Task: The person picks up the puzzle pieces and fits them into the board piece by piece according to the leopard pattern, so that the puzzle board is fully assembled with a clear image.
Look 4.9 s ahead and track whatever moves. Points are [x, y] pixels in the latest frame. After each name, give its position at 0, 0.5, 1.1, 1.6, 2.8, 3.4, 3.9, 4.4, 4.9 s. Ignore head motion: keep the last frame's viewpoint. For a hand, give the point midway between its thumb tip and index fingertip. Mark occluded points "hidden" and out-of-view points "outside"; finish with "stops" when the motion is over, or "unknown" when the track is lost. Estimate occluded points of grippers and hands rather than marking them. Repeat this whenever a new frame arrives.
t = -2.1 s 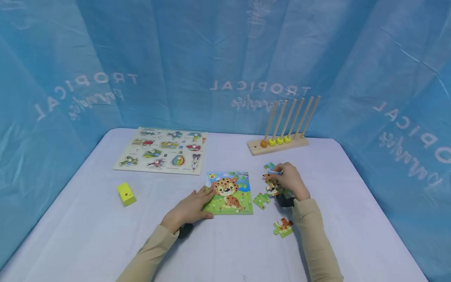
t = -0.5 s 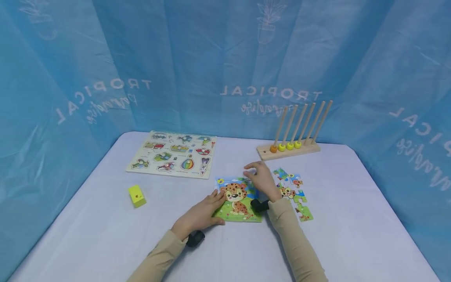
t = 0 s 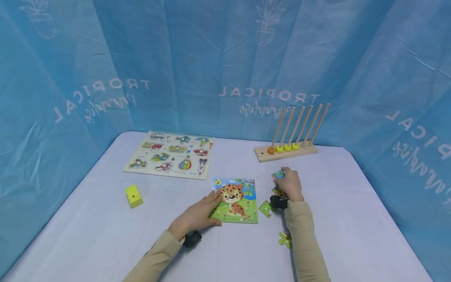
blue corner puzzle piece with leaves: [278, 175] [256, 181] [247, 184] stops
corner puzzle piece with yellow sun: [294, 182] [294, 182] [294, 182] [294, 182] [283, 179] [222, 183] stops
right hand: [273, 173] [250, 174] [237, 185] [246, 180] [278, 175] [223, 178] [217, 181] [223, 175] [272, 188]

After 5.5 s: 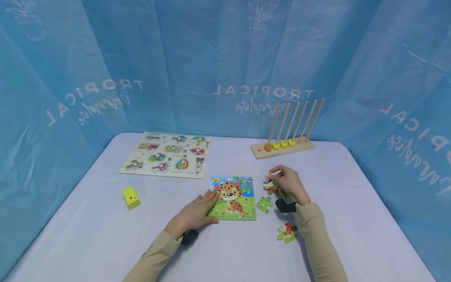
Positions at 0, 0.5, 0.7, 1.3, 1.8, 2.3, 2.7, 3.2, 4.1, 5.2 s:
puzzle piece with leopard face: [271, 186] [230, 195] stops
puzzle piece with leopard cheek: [274, 187] [274, 187] [274, 187] [274, 187] [274, 187] [274, 187] [274, 187] [274, 187] [275, 186] [260, 191]
right hand: [263, 175] [227, 190] [228, 190] [225, 198] [226, 193] [226, 194] [227, 194] [231, 191] [267, 184] [253, 181]

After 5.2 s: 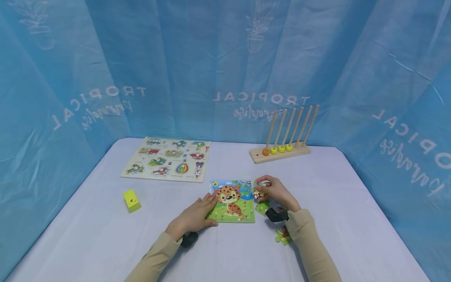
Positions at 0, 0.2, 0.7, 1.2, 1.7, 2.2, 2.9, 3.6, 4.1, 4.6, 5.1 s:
puzzle piece with leopard cheek: [259, 193] [258, 196] [228, 198] [220, 195] [219, 199] stops
blue and green edge puzzle piece: [284, 195] [284, 195] [284, 195] [284, 195] [283, 201] [283, 206] [262, 190] [245, 196] [246, 200] stops
green grass corner puzzle piece: [262, 208] [262, 208] [262, 208] [262, 208] [262, 208] [262, 208] [262, 208] [262, 208] [262, 208] [263, 208] [258, 192]
right hand: [251, 184] [248, 185] [228, 195] [214, 192] [236, 182] [271, 200] [253, 184] [237, 196] [249, 189] [257, 205] [251, 192]

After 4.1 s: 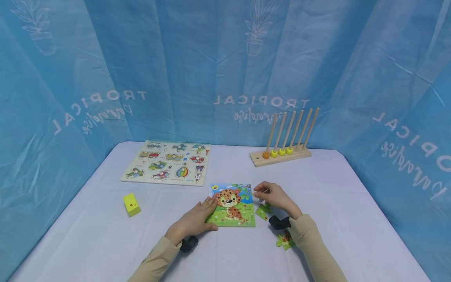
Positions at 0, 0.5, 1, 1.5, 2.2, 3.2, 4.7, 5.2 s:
green grass corner puzzle piece: [263, 211] [263, 211] [258, 196] [234, 210] [218, 217] stops
green corner puzzle piece with leopard tail: [297, 217] [297, 217] [297, 217] [297, 217] [297, 217] [295, 216] [245, 211] [244, 214]
right hand: [249, 192] [257, 208] [252, 195] [228, 199] [216, 210] [285, 207] [232, 207] [234, 207]

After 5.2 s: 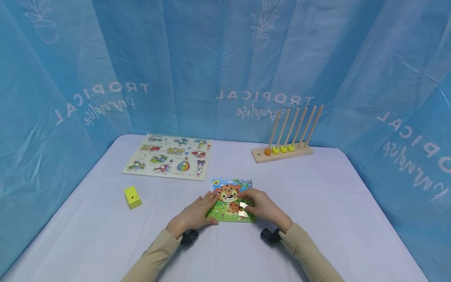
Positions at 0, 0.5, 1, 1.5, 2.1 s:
puzzle piece with leopard paws: [286, 234] [286, 234] [286, 234] [286, 235] [267, 188]
right hand: [235, 202] [236, 207] [262, 197] [277, 227] [262, 187]

